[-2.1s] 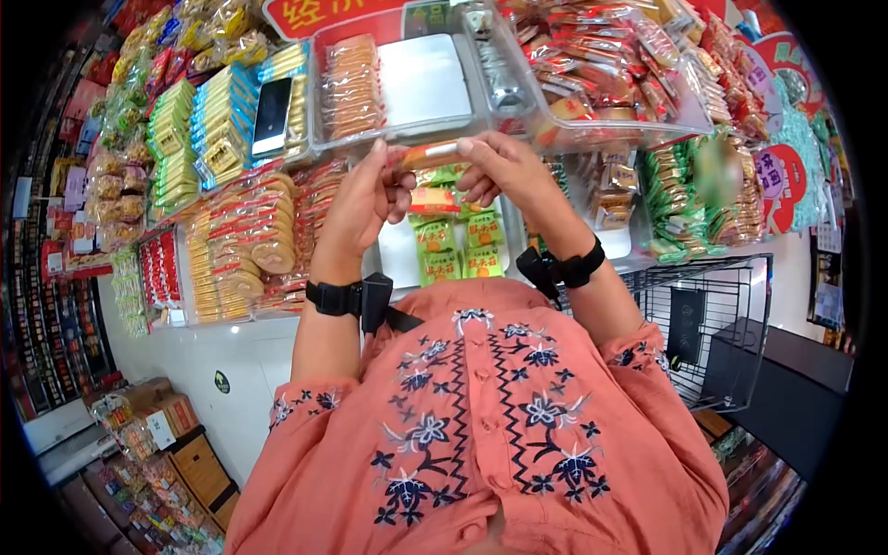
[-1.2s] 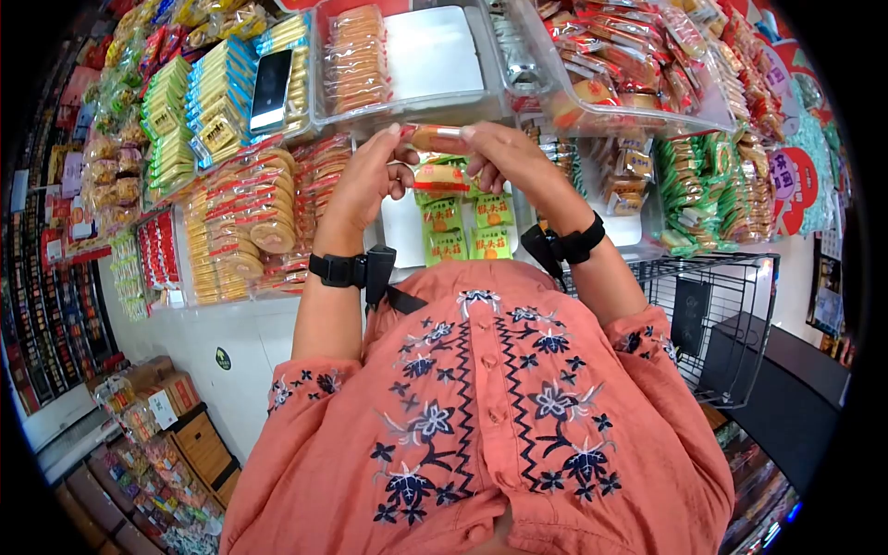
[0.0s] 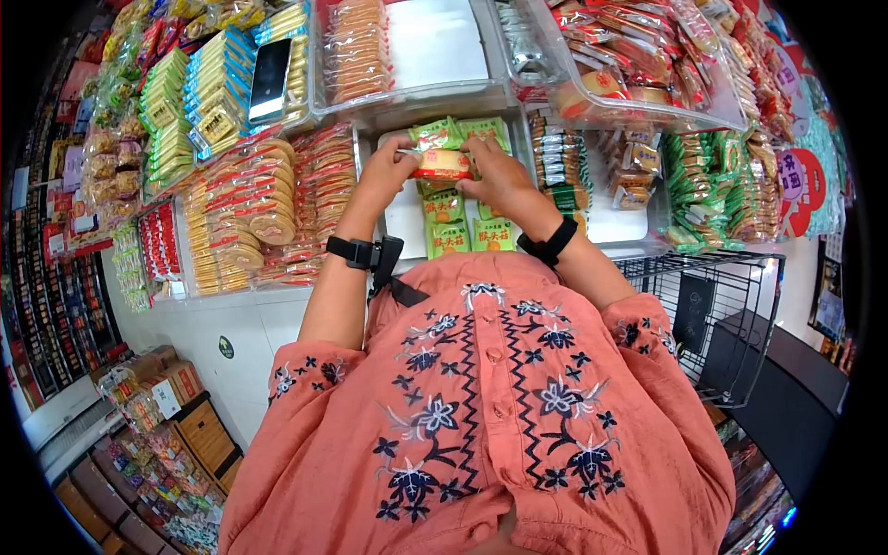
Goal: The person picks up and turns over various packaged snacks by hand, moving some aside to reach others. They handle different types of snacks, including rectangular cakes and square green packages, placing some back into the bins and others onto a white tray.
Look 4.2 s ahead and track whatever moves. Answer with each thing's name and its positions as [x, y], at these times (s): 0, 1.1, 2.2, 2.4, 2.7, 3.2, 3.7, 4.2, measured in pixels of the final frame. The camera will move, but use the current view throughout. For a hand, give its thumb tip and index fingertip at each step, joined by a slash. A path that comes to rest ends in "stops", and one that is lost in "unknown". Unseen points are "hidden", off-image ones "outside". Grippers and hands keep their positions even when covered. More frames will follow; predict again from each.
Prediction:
left hand: [419, 158]/[413, 147] [421, 162]/[409, 147] outside outside outside outside outside outside
right hand: [463, 185]/[467, 151] [463, 188]/[465, 151] outside outside outside outside outside outside

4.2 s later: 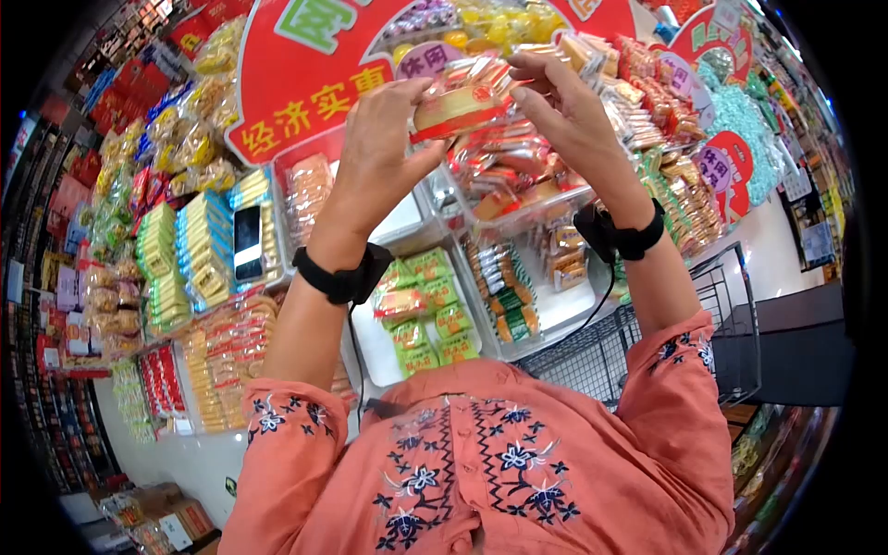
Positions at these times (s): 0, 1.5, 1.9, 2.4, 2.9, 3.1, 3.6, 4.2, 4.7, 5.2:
stack of red-trimmed cake packets: [400, 308] [400, 308] [400, 308] [400, 308] [399, 311] [400, 308] [402, 309] [401, 310] [331, 226] [352, 143]
red-trimmed cake packet: [457, 111] [365, 264] [377, 274] [396, 293] [398, 301] [399, 300] [402, 304] hidden hidden hidden
left hand: [437, 141]/[429, 82] [361, 285]/[334, 243] [352, 276]/[350, 256] [379, 291]/[371, 279] [380, 297]/[368, 283] [384, 302]/[372, 280] [395, 322]/[385, 291] [398, 335]/[387, 300] [332, 250]/[316, 217] [347, 163]/[334, 140]
right hand: [518, 93]/[511, 64] [398, 256]/[390, 242] [402, 268]/[397, 256] [409, 286]/[414, 282] [412, 295]/[419, 286] [411, 298]/[423, 287] [411, 316]/[419, 290] [414, 325]/[411, 294] [375, 252]/[379, 219] [366, 224]/[377, 219]

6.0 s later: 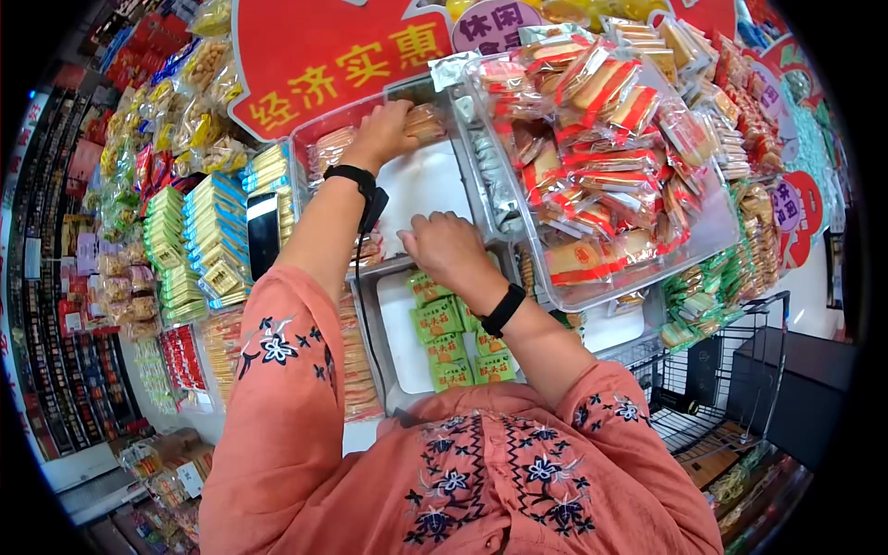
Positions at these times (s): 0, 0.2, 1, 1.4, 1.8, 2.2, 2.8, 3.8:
left hand: [414, 139]/[409, 105] [415, 135]/[414, 106] [435, 137]/[432, 115] [433, 139]/[427, 121] [426, 155]/[426, 126] [420, 130]/[415, 108] [416, 131]/[401, 109] [399, 191]/[375, 158]

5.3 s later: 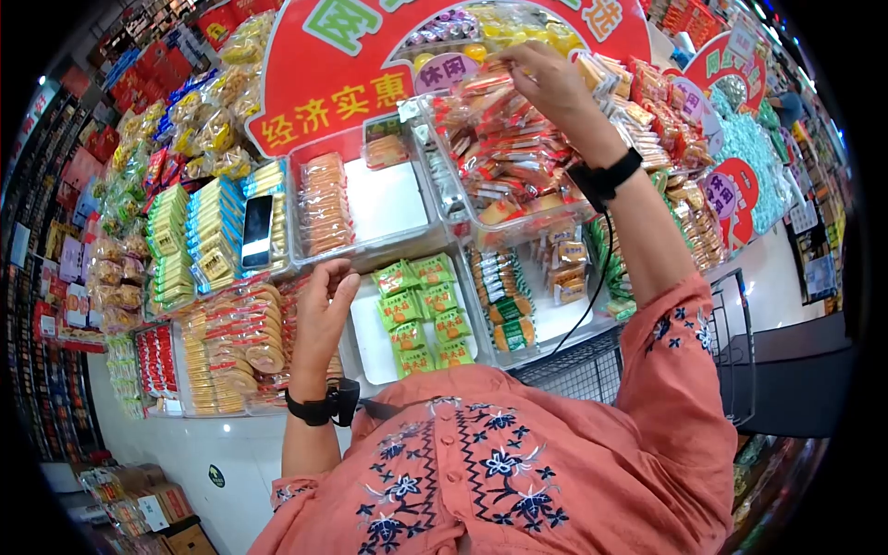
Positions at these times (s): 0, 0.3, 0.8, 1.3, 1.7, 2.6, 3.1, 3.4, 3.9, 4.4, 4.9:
red-trimmed cake packet: [486, 87] [438, 176] [364, 248] [370, 257] [366, 263] [365, 263] [385, 281] [393, 299] stops
left hand: [355, 278]/[351, 267] [363, 249]/[388, 245] [367, 272]/[372, 248] [345, 266]/[350, 252] [337, 266]/[344, 254] [332, 259]/[341, 255] [366, 281]/[363, 278] [376, 298]/[369, 294] [365, 296]/[354, 287] [357, 275]/[355, 265] [357, 280]/[356, 272]
right hand: [514, 69]/[503, 55] [476, 176]/[459, 160] [417, 241]/[408, 211] [398, 241]/[394, 229] [396, 249]/[395, 241] [397, 252]/[397, 248] [405, 276]/[410, 275] [408, 290]/[416, 292] [416, 307]/[417, 304] [544, 111]/[537, 80] [533, 116]/[526, 100]

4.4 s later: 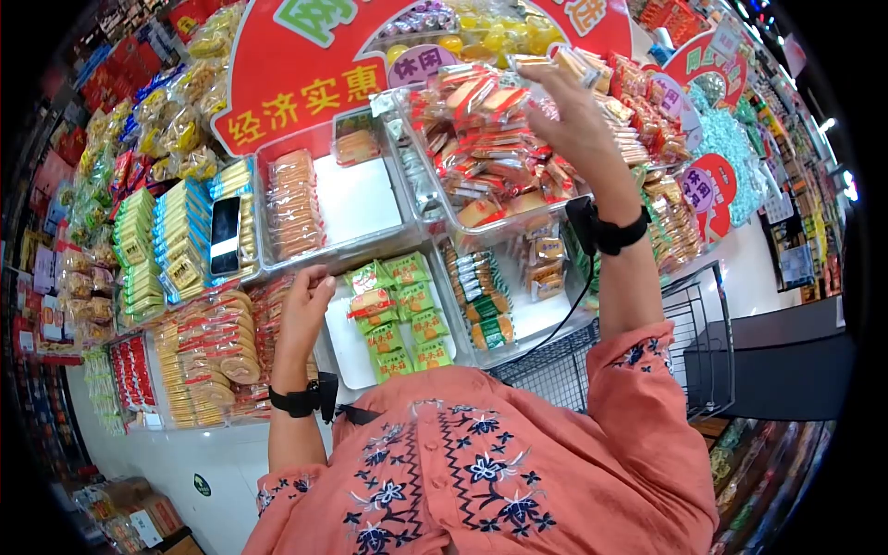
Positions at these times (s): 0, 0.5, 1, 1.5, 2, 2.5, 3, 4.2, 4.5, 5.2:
red-trimmed cake packet: [504, 101] [504, 102] [544, 103] [356, 268] [352, 273] [343, 258] [362, 289] [368, 297] stops
left hand: [331, 281]/[328, 270] [331, 286]/[329, 277] [334, 280]/[335, 268] [314, 271]/[345, 268] [313, 274]/[313, 258] [318, 270]/[320, 252] [347, 280]/[353, 272] [338, 237]/[332, 227] [404, 124]/[393, 110] [486, 102]/[463, 75]
right hand: [531, 109]/[524, 75] [517, 113]/[510, 95] [587, 97]/[573, 89] [393, 240]/[377, 239] [383, 254]/[371, 248] [371, 273]/[363, 264] [377, 274]/[376, 268] [397, 289]/[402, 287] [400, 293]/[401, 295] [418, 291]/[420, 293]

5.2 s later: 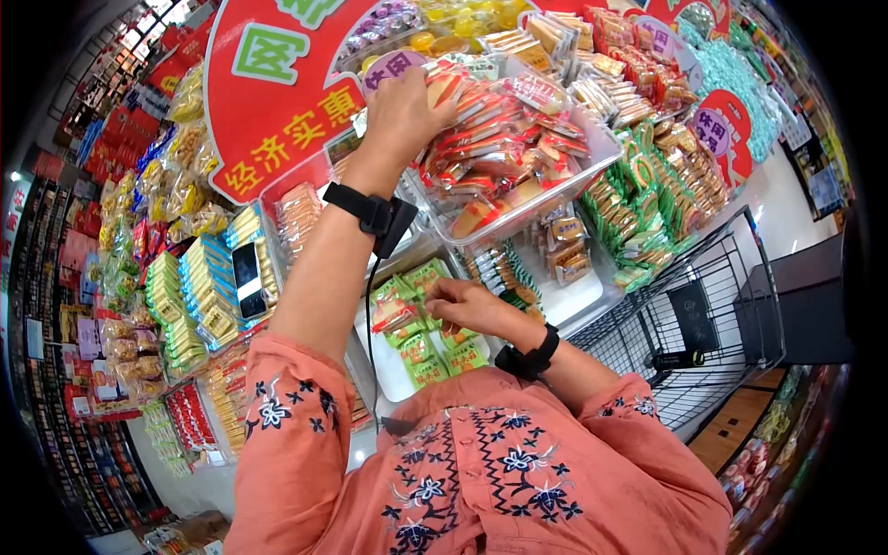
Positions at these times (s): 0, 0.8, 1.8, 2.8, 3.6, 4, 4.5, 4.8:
red-trimmed cake packet: [443, 90] [364, 281] [371, 296] [389, 311] [387, 311] [388, 309] [384, 308] [375, 311]
red-trimmed cake packet: hidden hidden hidden hidden [392, 117] [397, 111] [342, 101] [314, 194]
left hand: [451, 101]/[421, 79] [363, 306]/[335, 262] [348, 301]/[346, 289] [369, 315]/[360, 305] [354, 134]/[345, 122] [376, 117]/[382, 98] [318, 120]/[324, 101] [285, 225]/[294, 205]
right hand: [429, 306]/[432, 306] [404, 252]/[382, 273] [388, 279]/[386, 283] [404, 298]/[412, 299] [404, 292]/[409, 298] [414, 290]/[416, 295] [408, 285]/[411, 291] [400, 249]/[385, 268]

